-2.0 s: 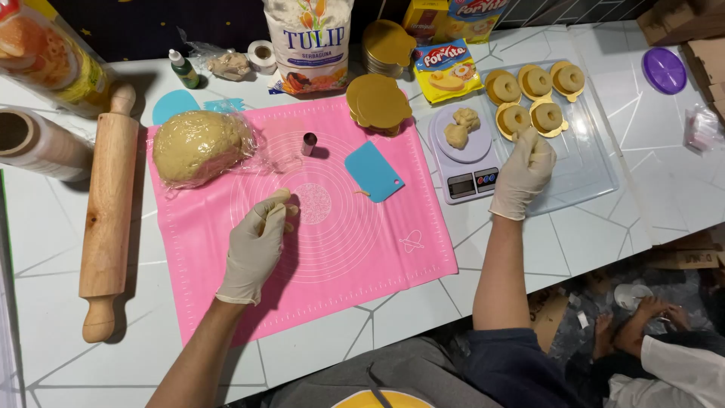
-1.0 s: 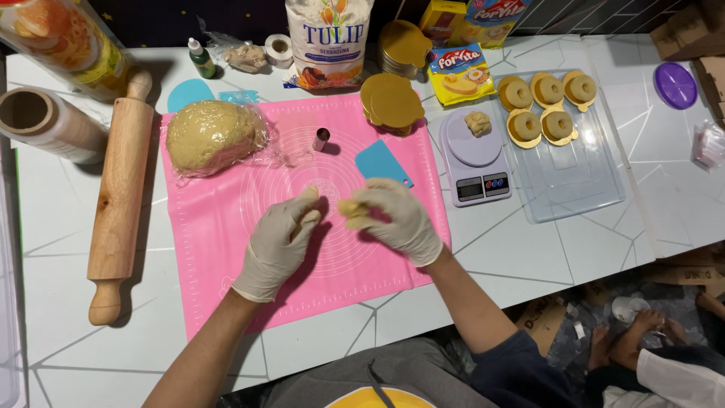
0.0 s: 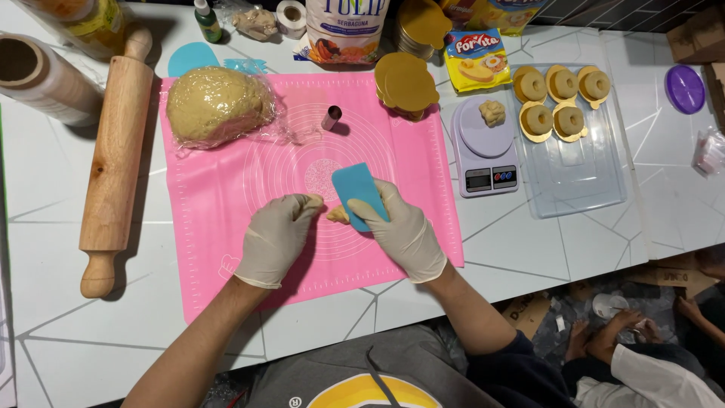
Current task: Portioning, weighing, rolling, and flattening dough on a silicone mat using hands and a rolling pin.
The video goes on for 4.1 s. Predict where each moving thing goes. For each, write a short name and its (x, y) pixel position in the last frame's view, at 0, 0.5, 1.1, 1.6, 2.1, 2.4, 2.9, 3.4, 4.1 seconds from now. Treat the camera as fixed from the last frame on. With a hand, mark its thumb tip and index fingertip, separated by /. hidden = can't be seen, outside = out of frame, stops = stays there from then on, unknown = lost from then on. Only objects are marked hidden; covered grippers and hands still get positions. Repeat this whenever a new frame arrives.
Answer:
blue dough scraper: (359, 195) (345, 202) (376, 157) (383, 161) stops
small dough piece: (338, 214) (334, 217) (346, 213) (350, 209) (488, 129) (491, 131) (489, 133) (494, 130) (337, 205)
small dough ball: hidden hidden hidden (298, 190) (301, 189) (305, 191) (267, 165) (239, 147) (238, 152)
left hand: (323, 206)/(315, 210) (332, 227)/(325, 219) (349, 235)/(343, 190) (304, 192)/(292, 180) (309, 190)/(297, 161) (312, 189)/(301, 163) (278, 165)/(259, 146) (279, 172)/(288, 150) (242, 151)/(232, 153)
right hand: (353, 203)/(365, 184) (342, 220)/(354, 192) (378, 151)/(386, 148) (336, 230)/(346, 200) (469, 128)/(499, 117) (383, 191)/(383, 185) (465, 136)/(474, 131) (474, 127)/(491, 125) (324, 211)/(327, 201)

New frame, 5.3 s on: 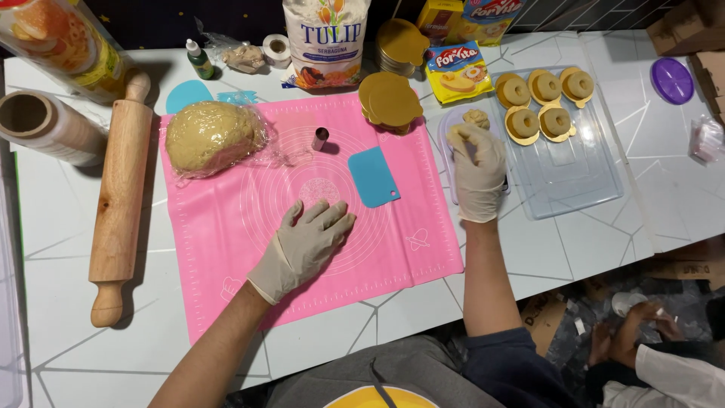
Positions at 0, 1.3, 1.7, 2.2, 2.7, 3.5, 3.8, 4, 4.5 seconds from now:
small dough piece: (459, 141) (469, 151) (440, 159) (404, 169) (326, 216) (328, 222) (347, 228) (377, 212) (464, 137)
small dough ball: hidden (267, 189) (246, 183) (251, 178) stops
left hand: (344, 235)/(354, 213) (280, 189)/(265, 178) (252, 175)/(232, 150) (291, 198)/(297, 183) (329, 225)/(319, 215) (324, 231)/(319, 221) (328, 231)/(321, 224) (326, 227)/(316, 222) (322, 216)/(310, 211)
right hand: (447, 136)/(457, 130) (321, 256)/(316, 250) (429, 150)/(452, 128) (387, 180)/(401, 154) (327, 224)/(328, 211) (333, 229)/(334, 220) (355, 237)/(355, 228) (375, 215)/(372, 216) (464, 132)/(480, 133)

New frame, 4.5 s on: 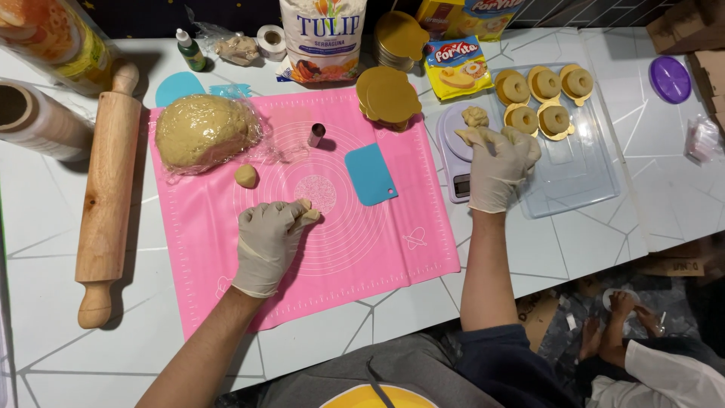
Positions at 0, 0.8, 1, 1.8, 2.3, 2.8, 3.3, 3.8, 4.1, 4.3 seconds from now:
small dough piece: (464, 136) (469, 137) (469, 137) (336, 209) (341, 249) (469, 137) (465, 142) stops
left hand: (320, 216)/(307, 210) (311, 212)/(304, 204) (261, 183)/(252, 171) (324, 222)/(316, 186) (308, 210)/(302, 205) (248, 182)/(241, 156) (254, 179)/(234, 184) (267, 186)/(258, 178) (243, 189)/(232, 161) (209, 188)/(209, 161)
right hand: (465, 131)/(480, 132) (314, 262)/(317, 258) (342, 211)/(340, 203) (335, 219)/(341, 192) (334, 259)/(333, 251) (455, 138)/(470, 133) (323, 245)/(320, 240) (317, 238)/(312, 221) (261, 213)/(261, 164) (235, 201)/(230, 172)

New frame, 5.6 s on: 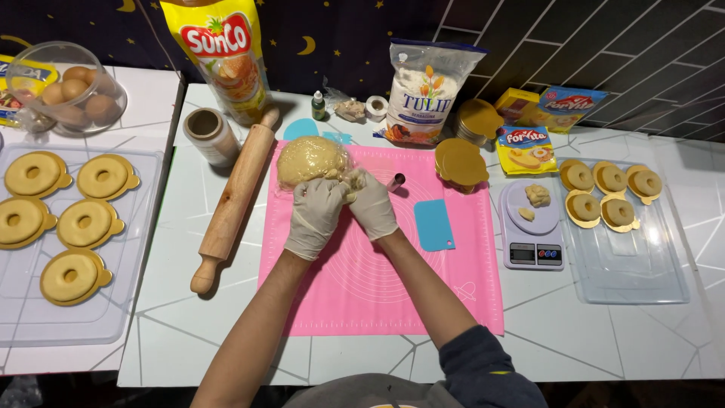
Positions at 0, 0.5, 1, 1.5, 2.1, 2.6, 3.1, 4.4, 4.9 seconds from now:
left hand: (349, 194)/(345, 193) (361, 216)/(347, 201) (383, 214)/(355, 178) (371, 238)/(362, 205) (347, 277)/(330, 236) (341, 278)/(323, 236) (318, 194)/(277, 168) (332, 264)/(303, 227) (326, 267)/(298, 229)
right hand: (339, 189)/(340, 179) (402, 290)/(397, 281) (419, 297)/(412, 287) (418, 299)/(412, 290) (433, 295)/(452, 264) (443, 309)/(457, 274) (452, 249)/(468, 224) (465, 267)/(473, 242) (463, 272)/(478, 246)

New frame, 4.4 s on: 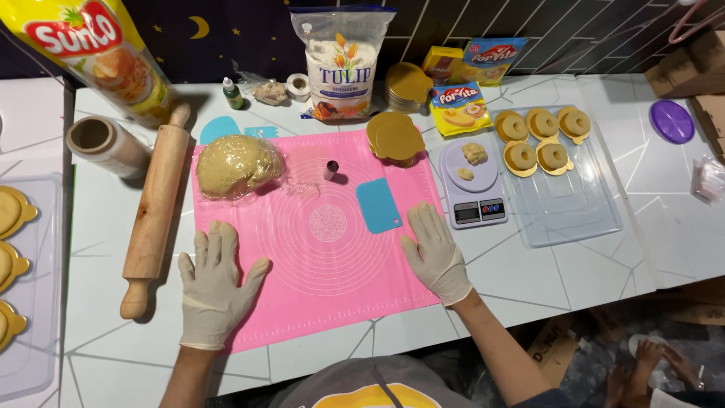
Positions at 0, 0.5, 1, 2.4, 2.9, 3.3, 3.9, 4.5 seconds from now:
larger dough lump: (473, 153) (473, 153) (473, 153) (473, 149) (324, 213) (326, 223) (324, 218) (321, 217)
left hand: (265, 262)/(229, 229) (260, 266)/(224, 232) (255, 266)/(221, 238) (269, 210)/(266, 205) (310, 223)/(310, 193) (328, 227)/(319, 221) (329, 225)/(316, 200) (323, 229)/(316, 218)
right hand: (405, 239)/(410, 212) (403, 244)/(414, 216) (404, 242)/(412, 218) (456, 147)/(465, 143) (328, 231)/(328, 201) (333, 231)/(332, 213) (321, 226)/(326, 208) (321, 218)/(321, 203)

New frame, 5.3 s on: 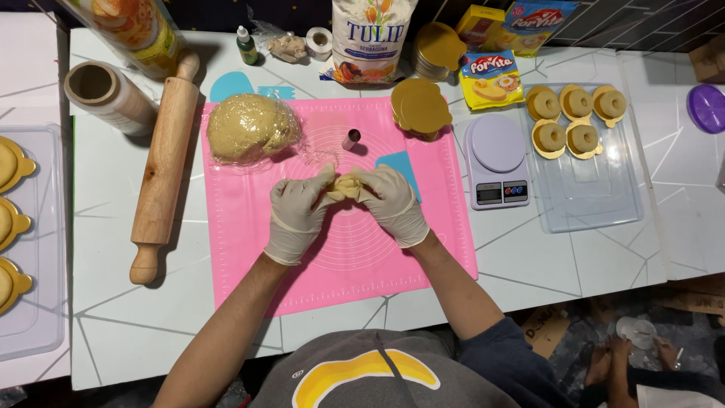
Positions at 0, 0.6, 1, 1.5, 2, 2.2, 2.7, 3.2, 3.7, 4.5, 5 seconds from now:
wooden rolling pin: (164, 162) (164, 162) (164, 162) (164, 162) (164, 162) (164, 162) (164, 162) (168, 166) (163, 174) (329, 204) (333, 191)
larger dough lump: (347, 187) (345, 191) (350, 185) (348, 195) (349, 201) (349, 199) (350, 194) (350, 194) (351, 196) (345, 205) (341, 210)
left hand: (344, 193)/(334, 175) (340, 198)/(335, 176) (346, 194)/(339, 174) (351, 200)/(347, 180) (353, 201)/(343, 193) (354, 206)/(344, 187) (325, 179)/(330, 176) (208, 184)/(124, 189) (182, 204)/(145, 218) (308, 232)/(291, 191) (312, 198)/(302, 180)
right hand: (351, 195)/(354, 173) (343, 202)/(344, 178) (352, 188)/(350, 167) (345, 209)/(351, 186) (347, 212)/(349, 186) (347, 205)/(349, 186) (384, 183)/(425, 158) (369, 199)/(417, 150) (338, 218)/(356, 181) (471, 176)/(470, 162) (368, 168)/(366, 155)

